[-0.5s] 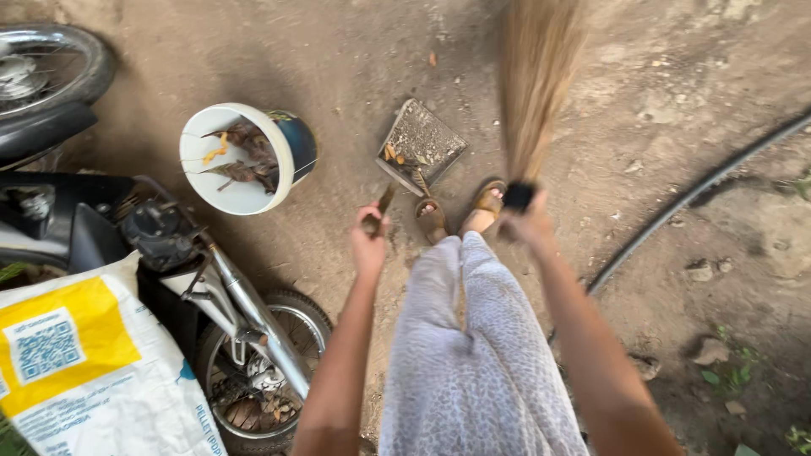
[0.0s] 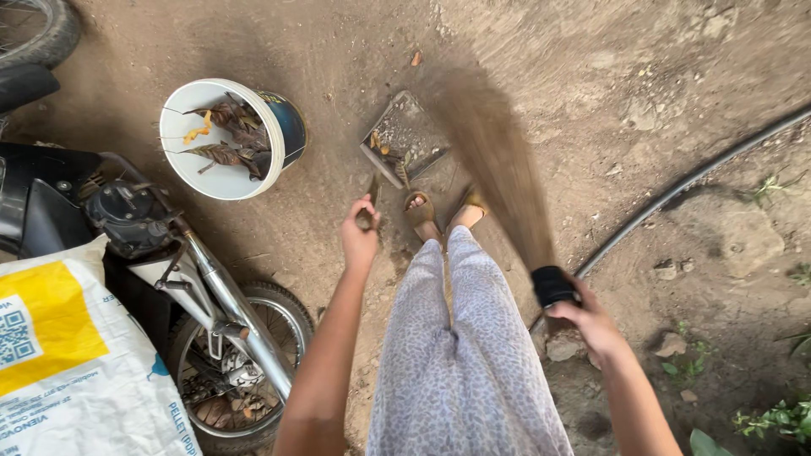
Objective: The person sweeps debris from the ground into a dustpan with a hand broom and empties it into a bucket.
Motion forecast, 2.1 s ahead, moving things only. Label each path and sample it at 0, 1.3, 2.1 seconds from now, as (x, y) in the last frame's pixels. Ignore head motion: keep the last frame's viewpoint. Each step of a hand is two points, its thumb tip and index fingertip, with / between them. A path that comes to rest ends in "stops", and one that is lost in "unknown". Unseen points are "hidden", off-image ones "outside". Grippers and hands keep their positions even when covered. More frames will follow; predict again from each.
straw broom with black binding: (507, 190) (481, 163) (409, 215)
long-handled metal dustpan: (400, 144) (360, 168) (318, 190)
left hand: (376, 215)/(372, 212) (346, 235)/(339, 236) (323, 233)/(314, 232)
right hand: (545, 306)/(557, 269) (535, 264)/(547, 219) (466, 296)/(474, 250)

